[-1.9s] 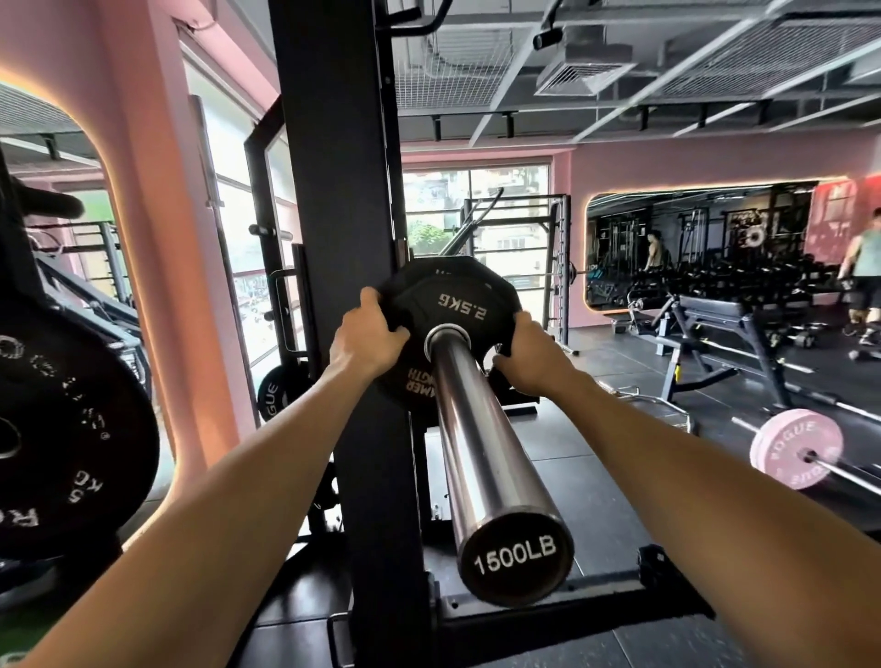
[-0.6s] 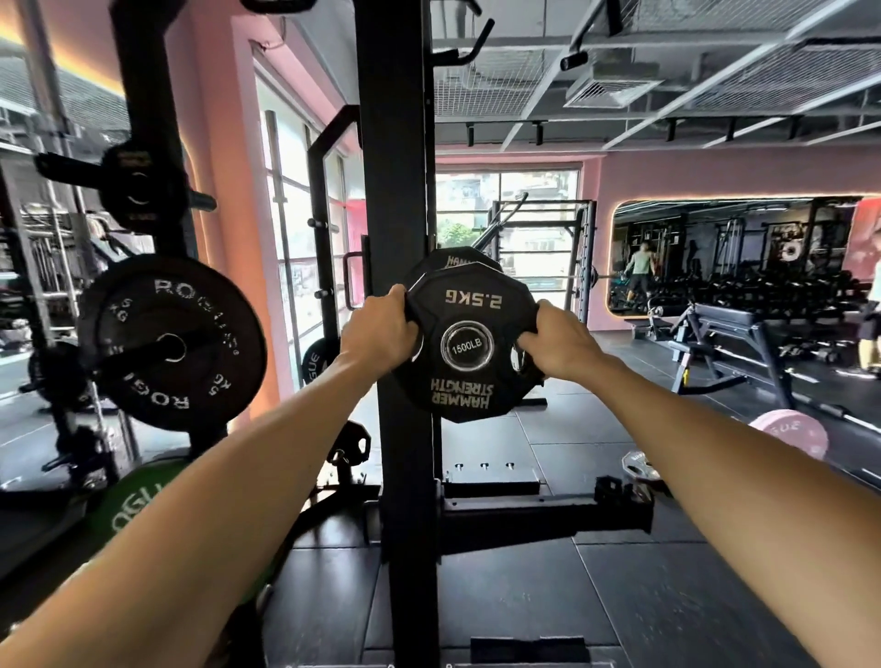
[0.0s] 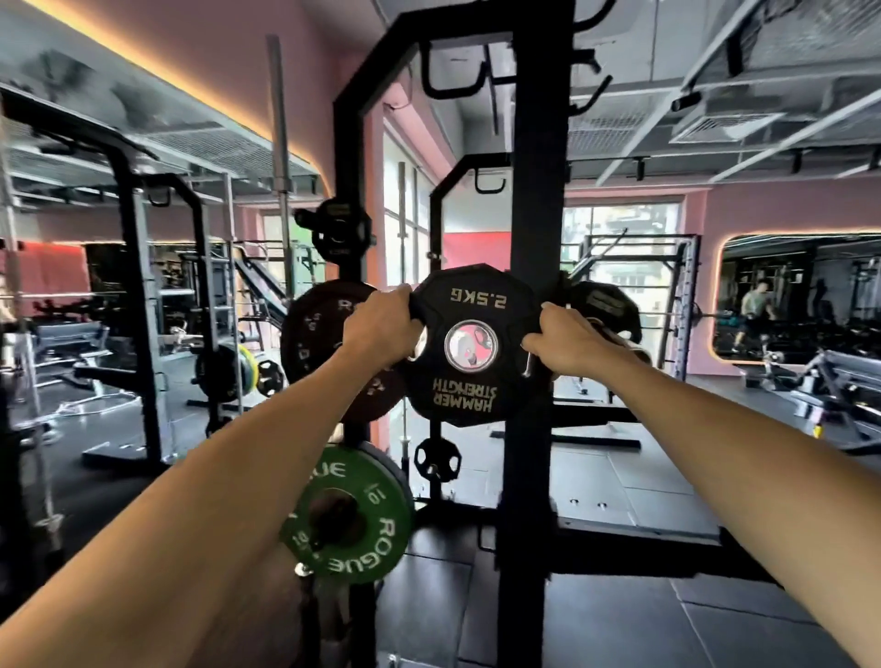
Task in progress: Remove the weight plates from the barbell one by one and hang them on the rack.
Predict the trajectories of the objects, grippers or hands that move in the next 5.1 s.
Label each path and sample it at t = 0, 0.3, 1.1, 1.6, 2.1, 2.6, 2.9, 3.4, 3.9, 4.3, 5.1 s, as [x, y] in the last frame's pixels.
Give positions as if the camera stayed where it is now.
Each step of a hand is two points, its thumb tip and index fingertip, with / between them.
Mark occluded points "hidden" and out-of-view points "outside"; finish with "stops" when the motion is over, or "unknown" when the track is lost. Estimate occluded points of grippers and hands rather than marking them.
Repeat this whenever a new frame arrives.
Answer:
black 2.5 kg Hammer Strength plate: [472, 346] [322, 335] [252, 294] [285, 233] [314, 218] [341, 229] [345, 230] [336, 230] stops
left hand: [402, 318]/[397, 304] [264, 310]/[267, 292] [213, 275]/[217, 267] [251, 216]/[254, 209] [284, 205]/[286, 200] [315, 220]/[312, 212] [320, 222]/[316, 211] [314, 273]/[313, 256] [274, 309]/[275, 293] [244, 320]/[247, 297] [338, 334]/[346, 304]
right hand: [515, 338]/[530, 336] [377, 333]/[384, 333] [290, 290]/[296, 297] [315, 232]/[322, 240] [339, 218]/[341, 225] [360, 221]/[369, 203] [363, 223]/[372, 211] [344, 269]/[362, 243] [311, 308]/[343, 280] [309, 316]/[341, 285] [423, 342]/[473, 304]

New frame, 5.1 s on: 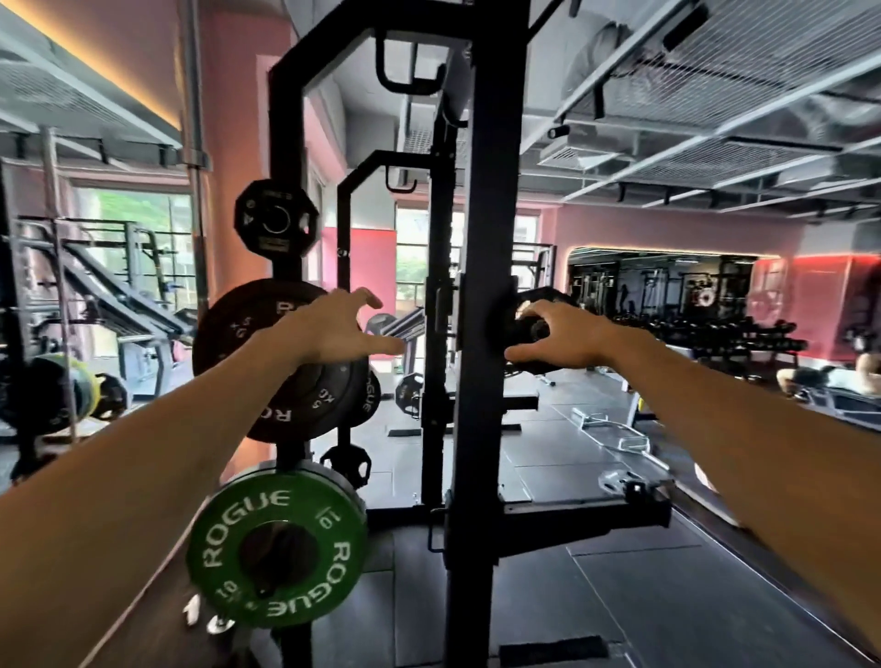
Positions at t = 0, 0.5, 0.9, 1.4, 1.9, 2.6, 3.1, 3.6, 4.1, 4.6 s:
black 5 kg Hammer Strength plate: [541, 320] [541, 320] [541, 320] [541, 320] [540, 330] [563, 337] [622, 360] [594, 385] [394, 372] [267, 354]
left hand: [413, 347]/[386, 311] [605, 344]/[568, 313] [598, 332]/[565, 312] [536, 325]/[514, 305] [512, 317]/[506, 296] [531, 326]/[526, 329] [576, 345]/[572, 350] [540, 366]/[526, 372] [321, 343]/[299, 351] [204, 331]/[182, 339]
right hand: [499, 352]/[519, 311] [678, 357]/[674, 324] [660, 352]/[657, 330] [589, 344]/[596, 329] [567, 343]/[573, 336] [597, 334]/[593, 330] [664, 348]/[658, 340] [638, 373]/[649, 369] [456, 357]/[462, 354] [335, 338]/[340, 335]

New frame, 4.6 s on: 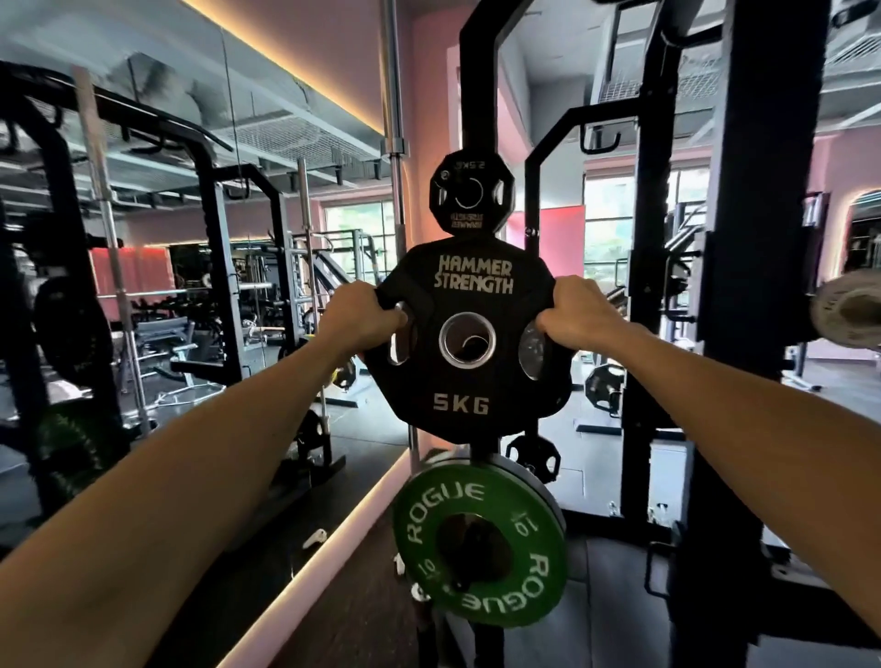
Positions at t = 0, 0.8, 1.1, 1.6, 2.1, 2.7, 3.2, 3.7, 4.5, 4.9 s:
black 5 kg Hammer Strength plate: [468, 340] [437, 357] [445, 366] [462, 361] [474, 352] stops
left hand: [404, 314]/[385, 322] [402, 339]/[392, 343] [414, 349]/[406, 349] [433, 345]/[421, 335] [443, 334]/[426, 326] [455, 334]/[446, 321] [482, 342]/[468, 329] [535, 360]/[504, 335] outside outside
right hand: [547, 322]/[556, 318] [495, 348]/[498, 342] [498, 360]/[499, 355] [507, 354]/[512, 352] [514, 348]/[534, 323] [504, 343]/[520, 322] [534, 339]/[545, 315] [615, 356]/[621, 313] outside outside

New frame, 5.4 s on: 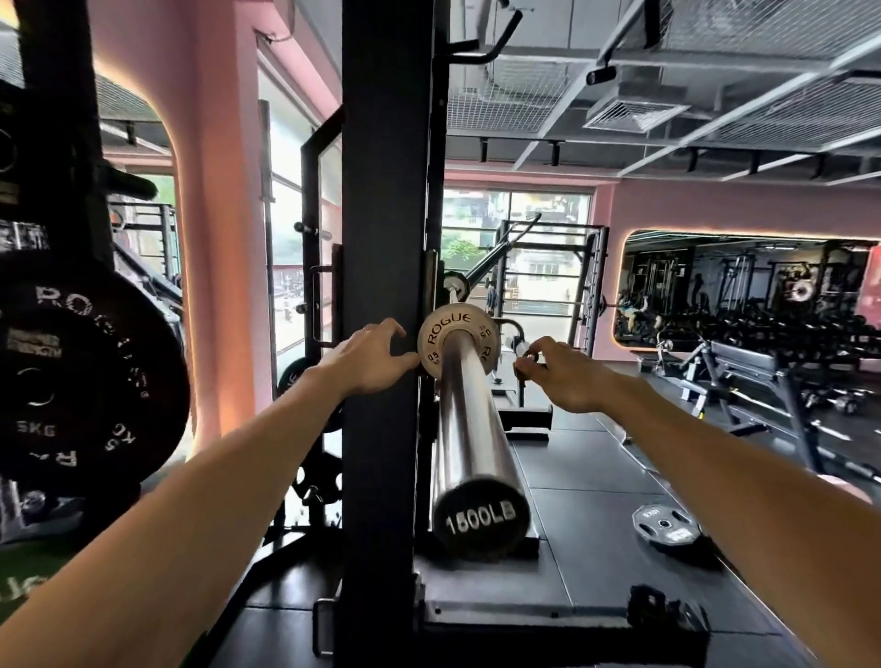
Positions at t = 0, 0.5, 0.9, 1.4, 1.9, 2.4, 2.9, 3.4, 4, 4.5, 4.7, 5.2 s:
small white Rogue 0.5 kg plate: [458, 343] [460, 344] [461, 353] [470, 422] [464, 553] hidden hidden outside outside outside outside outside
left hand: [421, 354]/[402, 331] [427, 341]/[422, 339] [420, 352]/[416, 355] [389, 420]/[393, 429] [281, 549]/[314, 516] unknown
right hand: [513, 356]/[528, 356] [493, 350]/[501, 352] [499, 356]/[502, 362] [536, 420]/[536, 426] [579, 556]/[585, 555] unknown

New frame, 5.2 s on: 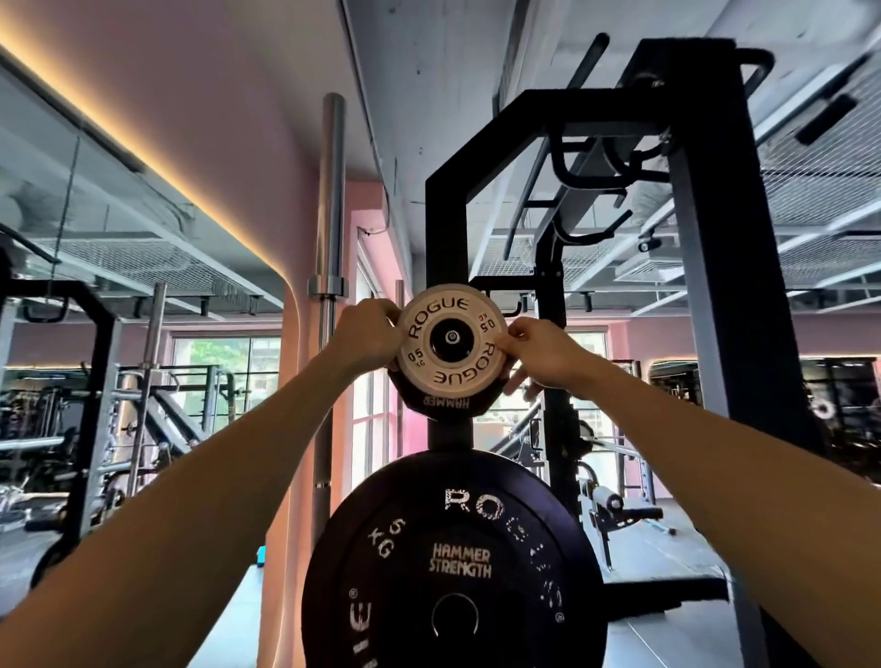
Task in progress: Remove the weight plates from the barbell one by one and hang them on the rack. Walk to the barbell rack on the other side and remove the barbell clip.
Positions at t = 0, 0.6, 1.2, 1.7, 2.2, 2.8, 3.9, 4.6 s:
small white Rogue 0.5 kg plate: [452, 340] [449, 359] [449, 361] [457, 370] hidden hidden hidden hidden
left hand: [407, 324]/[403, 326] [415, 344]/[403, 348] [422, 371]/[408, 381] outside/[608, 658] unknown
right hand: [497, 335]/[500, 350] [479, 351]/[491, 366] [476, 377]/[496, 399] outside unknown

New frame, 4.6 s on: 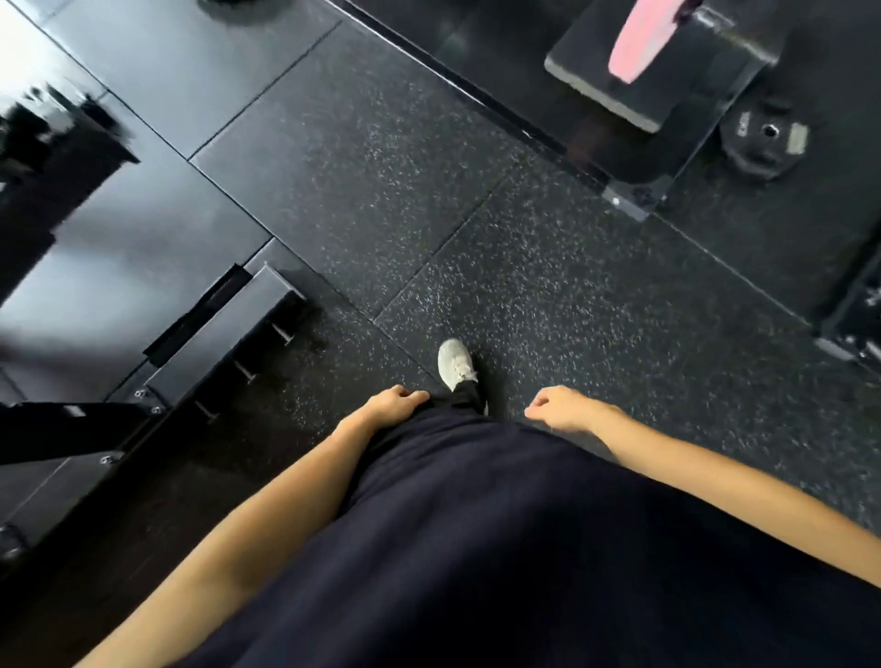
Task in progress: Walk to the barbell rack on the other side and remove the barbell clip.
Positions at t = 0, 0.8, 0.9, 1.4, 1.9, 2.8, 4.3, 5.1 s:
left hand: [429, 393]/[410, 401] [283, 115]/[280, 144] [245, 69]/[247, 100] outside/[171, 7] outside outside outside outside
right hand: [526, 409]/[531, 412] [370, 79]/[379, 88] [343, 43]/[353, 54] outside outside outside outside outside

